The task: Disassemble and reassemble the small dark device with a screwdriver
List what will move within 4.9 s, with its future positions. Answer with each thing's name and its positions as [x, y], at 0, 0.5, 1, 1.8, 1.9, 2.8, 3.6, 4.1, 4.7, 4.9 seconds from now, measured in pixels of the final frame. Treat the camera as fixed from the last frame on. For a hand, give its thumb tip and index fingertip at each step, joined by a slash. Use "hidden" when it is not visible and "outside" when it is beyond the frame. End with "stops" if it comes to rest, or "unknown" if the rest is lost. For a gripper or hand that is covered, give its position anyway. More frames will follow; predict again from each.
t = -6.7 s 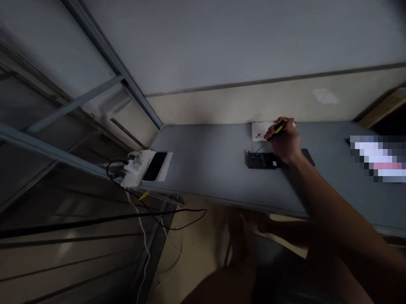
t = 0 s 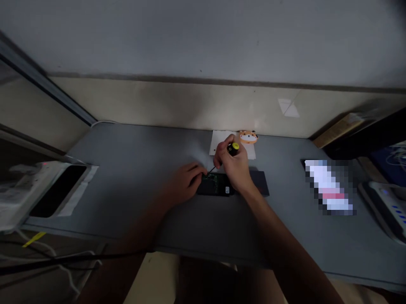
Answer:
black and yellow screwdriver: [224, 157] [226, 156] [242, 153] [271, 146] [267, 150] [268, 153] [273, 153] [265, 151] [254, 156] [254, 157]
small dark device with exposed green circuit board: [214, 184] [214, 184] [216, 184] [224, 176] [223, 177] [223, 175] stops
left hand: [200, 174]/[207, 176] [200, 175]/[207, 176] [214, 196]/[218, 175] [226, 187]/[229, 166] [225, 185]/[229, 164] [225, 186]/[229, 158] [219, 179]/[226, 166] [215, 180]/[220, 160] stops
right hand: [223, 138]/[223, 150] [237, 130]/[228, 140] [269, 128]/[256, 144] [309, 121]/[286, 139] [299, 121]/[279, 139] [296, 120]/[282, 139] [315, 116]/[288, 141] [293, 124]/[274, 143] [258, 135]/[251, 152] [261, 133]/[255, 151]

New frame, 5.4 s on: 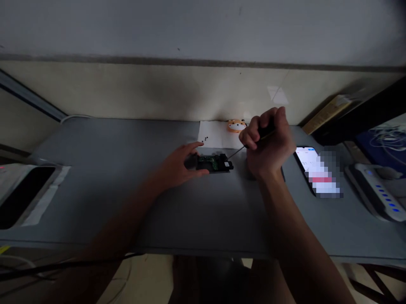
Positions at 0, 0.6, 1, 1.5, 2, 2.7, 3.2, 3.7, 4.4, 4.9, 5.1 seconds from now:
black and yellow screwdriver: [255, 139] [241, 144] [235, 148] [255, 142] [255, 146] [257, 148] [266, 142] [288, 143] [260, 137] [291, 129] [261, 127]
left hand: [206, 170]/[202, 145] [200, 155]/[203, 148] [197, 154]/[201, 150] [198, 155]/[201, 149] [199, 160]/[202, 151] [198, 156]/[201, 152] [198, 162]/[200, 151] [202, 176]/[204, 155] [201, 176]/[206, 154] [203, 172]/[205, 151] [205, 174]/[206, 153]
right hand: [290, 95]/[267, 130] [254, 112]/[243, 141] [234, 128]/[230, 151] [265, 115]/[262, 146] [259, 130]/[263, 157] [259, 137]/[262, 164] [273, 118]/[279, 150] [300, 111]/[297, 128] [286, 110]/[266, 129] [339, 71]/[301, 116] [256, 105]/[258, 128]

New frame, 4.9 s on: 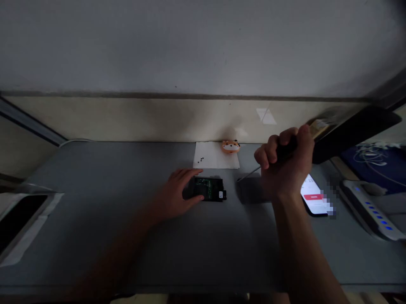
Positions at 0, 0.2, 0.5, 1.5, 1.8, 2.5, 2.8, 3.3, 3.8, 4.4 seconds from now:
black and yellow screwdriver: [275, 157] [249, 157] [235, 179] [232, 184] [229, 182] [290, 186] [293, 187] [260, 179] [251, 188] [246, 183]
small dark device with exposed green circuit board: [207, 188] [207, 189] [209, 189] [210, 189] [208, 186] [199, 193] [201, 194] [203, 194] [204, 196] [207, 194]
flat dark device cover: [255, 190] [255, 190] hidden hidden hidden [272, 183] [274, 191] [258, 185] stops
left hand: [199, 194]/[202, 172] [202, 195]/[202, 174] [192, 203]/[194, 174] [195, 197]/[199, 183] [193, 195]/[197, 180] [197, 197]/[200, 176] [207, 207]/[210, 180] [210, 206]/[212, 179] [211, 206]/[214, 187] [211, 204]/[215, 184]
right hand: [305, 116]/[283, 145] [242, 141]/[247, 157] [215, 186]/[218, 179] [222, 199]/[217, 181] [220, 198]/[216, 179] [269, 198]/[260, 172] [273, 202]/[259, 173] [239, 179]/[235, 170] [260, 182]/[248, 191] [260, 170]/[246, 180]

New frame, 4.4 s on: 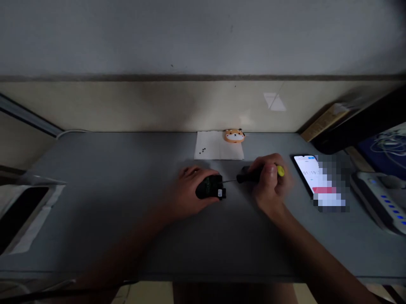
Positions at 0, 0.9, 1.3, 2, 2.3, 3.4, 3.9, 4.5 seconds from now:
black and yellow screwdriver: [252, 177] [244, 179] [248, 173] [252, 174] [252, 173] [254, 177] [255, 176] [260, 175]
left hand: [213, 196]/[217, 176] [215, 198]/[218, 178] [214, 189]/[214, 184] [214, 184]/[214, 184] [216, 180]/[215, 181] [216, 181]/[216, 181] [184, 187]/[183, 172] [118, 204]/[135, 193]
right hand: [269, 163]/[251, 173] [251, 169]/[242, 178] [272, 151]/[252, 167] [278, 156]/[254, 168] [280, 154]/[255, 166] [286, 161]/[261, 169] [288, 158]/[265, 168] [291, 159]/[270, 168]

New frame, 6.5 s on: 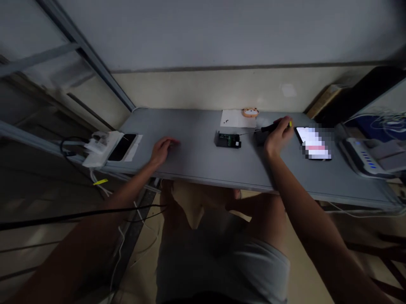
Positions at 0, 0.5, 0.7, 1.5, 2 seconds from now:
black and yellow screwdriver: [268, 128] [271, 127] [271, 127] [270, 128] [276, 116]
left hand: [171, 140]/[177, 143] [171, 141]/[177, 144] [171, 141]/[177, 144] [176, 145]/[180, 146] [233, 135]/[236, 122]
right hand: [292, 115]/[276, 124] [298, 115]/[281, 122] [297, 116]/[281, 122] [296, 113]/[279, 123] [306, 101]/[287, 112]

